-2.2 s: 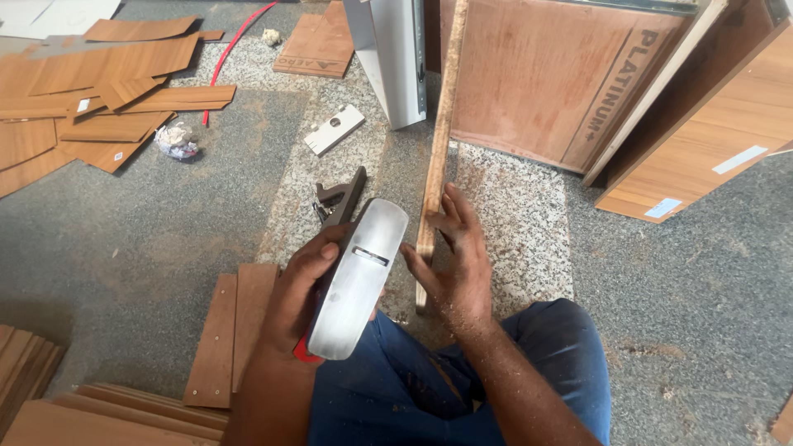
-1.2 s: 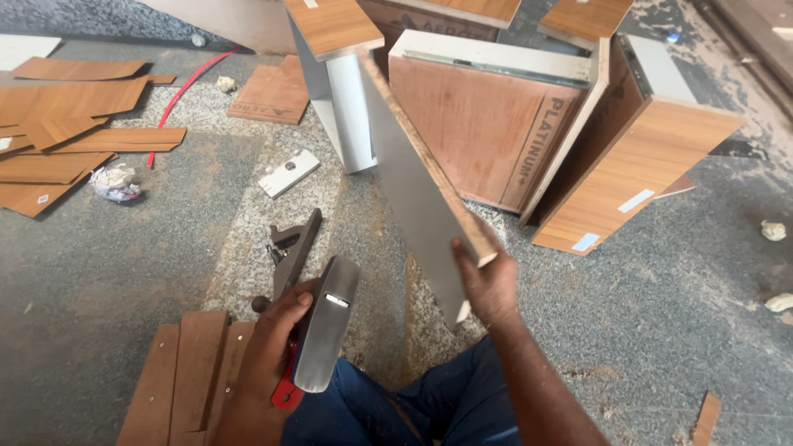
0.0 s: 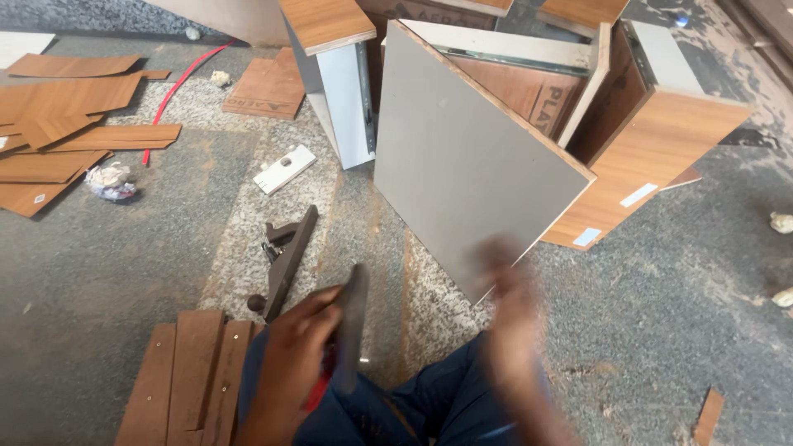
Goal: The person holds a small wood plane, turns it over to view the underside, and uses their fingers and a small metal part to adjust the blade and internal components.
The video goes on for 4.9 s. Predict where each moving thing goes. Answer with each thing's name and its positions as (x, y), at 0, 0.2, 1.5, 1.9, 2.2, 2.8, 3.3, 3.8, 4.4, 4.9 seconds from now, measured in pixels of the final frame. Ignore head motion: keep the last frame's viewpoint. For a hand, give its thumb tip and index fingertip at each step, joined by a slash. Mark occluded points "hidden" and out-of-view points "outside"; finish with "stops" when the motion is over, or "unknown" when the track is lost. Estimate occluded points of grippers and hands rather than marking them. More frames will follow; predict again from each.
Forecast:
small blue and red block plane: (346, 334) (395, 297) (417, 292) (407, 300) (401, 287) (396, 298) (390, 312) (393, 317) (397, 317) (401, 289)
left hand: (334, 308)/(348, 289) (386, 314)/(388, 284) (398, 332)/(381, 318) (400, 347)/(388, 310) (393, 327)/(380, 305) (386, 332)/(372, 334) (385, 356)/(393, 342) (386, 367)/(375, 354) (385, 361)/(382, 327) (395, 329)/(397, 305)
right hand: (516, 278)/(501, 237) (406, 313)/(363, 310) (435, 314)/(423, 287) (438, 288)/(387, 290) (427, 281)/(394, 274) (409, 307)/(408, 295) (387, 314)/(409, 295) (395, 325)/(409, 315) (421, 292)/(371, 305) (421, 268)/(379, 286)

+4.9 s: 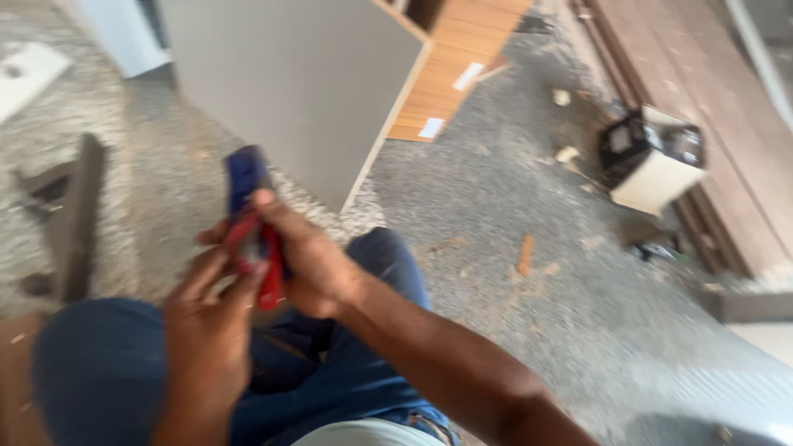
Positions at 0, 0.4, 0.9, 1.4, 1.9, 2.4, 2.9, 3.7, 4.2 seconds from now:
small blue and red block plane: (253, 223) (255, 246) (272, 254) (276, 254) (278, 278) (269, 283) (260, 305) (273, 323) (256, 350)
left hand: (257, 268)/(252, 243) (263, 289)/(247, 275) (265, 293)/(255, 277) (253, 308)/(240, 278) (264, 321)/(249, 296) (249, 323)/(247, 302) (252, 338)/(232, 334) (269, 364)/(249, 346) (207, 319)/(261, 312)
right hand: (270, 192)/(223, 227) (274, 225)/(233, 243) (273, 267)/(270, 225) (298, 249)/(255, 230) (253, 312)/(311, 215) (296, 275)/(293, 213) (240, 337)/(275, 241) (290, 284)/(260, 283) (254, 291)/(243, 277)

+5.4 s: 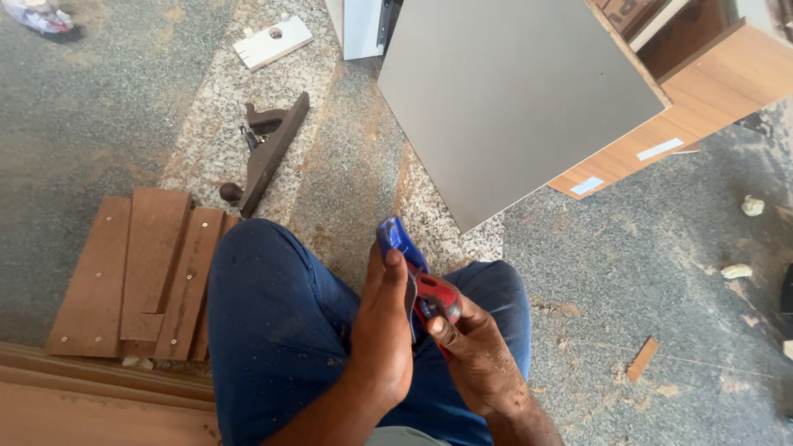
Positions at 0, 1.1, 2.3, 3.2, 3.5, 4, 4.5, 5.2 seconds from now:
small blue and red block plane: (414, 275) (402, 297) (403, 291) (401, 295) (403, 298) (400, 296) (388, 291) (400, 285)
left hand: (388, 254)/(392, 232) (384, 280)/(377, 252) (389, 288)/(374, 248) (375, 290)/(373, 250) (385, 291)/(379, 251) (365, 275)/(384, 244) (342, 252)/(394, 249) (370, 255)/(396, 244)
right hand: (434, 321)/(421, 285) (426, 339)/(403, 309) (420, 326)/(400, 307) (414, 341)/(403, 319) (420, 335)/(399, 321) (408, 344)/(400, 374) (418, 353)/(409, 391) (407, 339)/(418, 322)

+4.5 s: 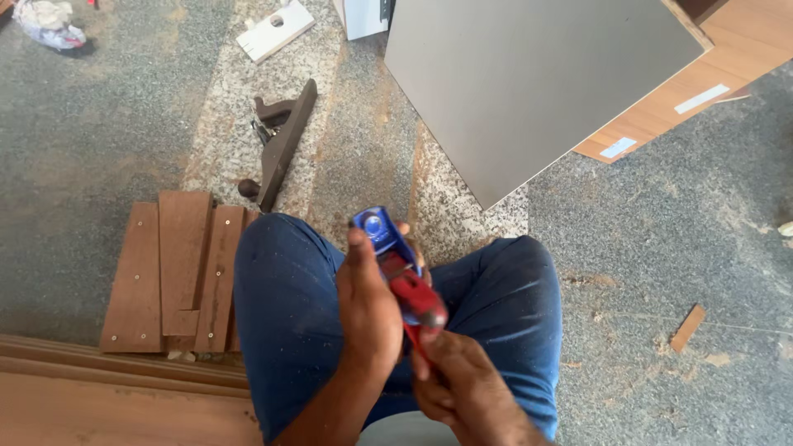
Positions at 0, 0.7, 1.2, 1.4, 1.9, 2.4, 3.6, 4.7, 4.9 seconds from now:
small blue and red block plane: (398, 273) (412, 264) (421, 272) (408, 266) (421, 280) (420, 285) (460, 284) (482, 310) (498, 328)
left hand: (347, 235)/(402, 229) (374, 237)/(403, 224) (387, 258)/(400, 227) (365, 251)/(389, 229) (379, 246)/(404, 233) (366, 243)/(410, 242) (406, 236)/(460, 245) (456, 275)/(482, 310) (475, 289)/(493, 329)
right hand: (433, 332)/(426, 370) (420, 320)/(431, 301) (431, 315)/(420, 298) (427, 316)/(417, 311) (425, 321)/(433, 308) (443, 332)/(436, 296) (471, 333)/(483, 295) (667, 334)/(696, 348) (652, 327)/(665, 336)

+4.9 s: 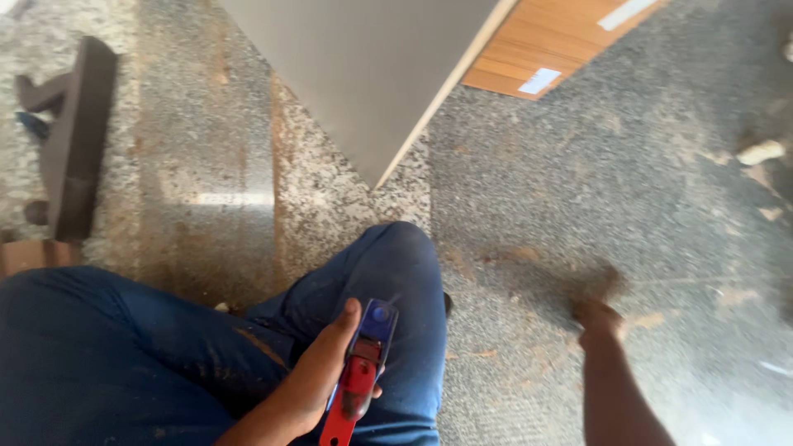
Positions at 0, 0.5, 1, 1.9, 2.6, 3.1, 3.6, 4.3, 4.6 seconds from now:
small blue and red block plane: (361, 369) (385, 423) outside outside outside outside outside outside outside
small wood-grain laminate strip: (605, 287) (482, 328) outside outside outside outside (228, 434) hidden hidden
left hand: (345, 311)/(375, 349) (403, 363)/(414, 370) (387, 390)/(391, 382) (359, 374)/(369, 363) (317, 349)/(334, 338) (314, 362)/(317, 354) (304, 330)/(323, 320) (310, 344)/(327, 352) (309, 391)/(305, 386)
right hand: (584, 292)/(598, 298) (487, 323)/(470, 307) (454, 390)/(440, 381) (383, 383)/(385, 362) (345, 375)/(355, 365) (341, 357)/(338, 342) (479, 319)/(506, 285) (365, 444)/(371, 375) (361, 440)/(376, 370)

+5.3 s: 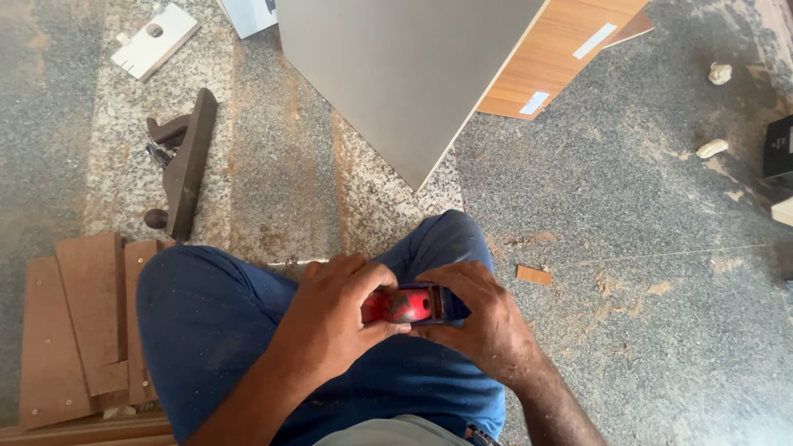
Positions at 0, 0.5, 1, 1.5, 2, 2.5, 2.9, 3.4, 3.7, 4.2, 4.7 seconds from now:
small blue and red block plane: (414, 305) (402, 304) (381, 316) (366, 278) (407, 196) (406, 201) (415, 197) (437, 192) (451, 190) (469, 191) (472, 195)
small wood-grain laminate strip: hidden hidden hidden hidden (334, 254) (328, 312) (375, 210) (398, 218) (401, 215) (407, 227) (413, 232)
left hand: (404, 330)/(393, 290) (398, 342)/(391, 290) (371, 371)/(358, 291) (401, 280)/(369, 220) (373, 253)/(342, 201) (323, 295)/(325, 270) (366, 214)/(370, 178) (383, 240)/(408, 208) (377, 256)/(401, 222) (400, 242)/(399, 217) (397, 239)/(413, 178)
right hand: (415, 335)/(426, 277) (407, 339)/(417, 279) (400, 349)/(404, 283) (438, 241)/(457, 125) (458, 164)/(381, 163) (448, 177)/(402, 166) (453, 175)/(408, 166) (453, 171)/(414, 168) (460, 168)/(409, 168) stops

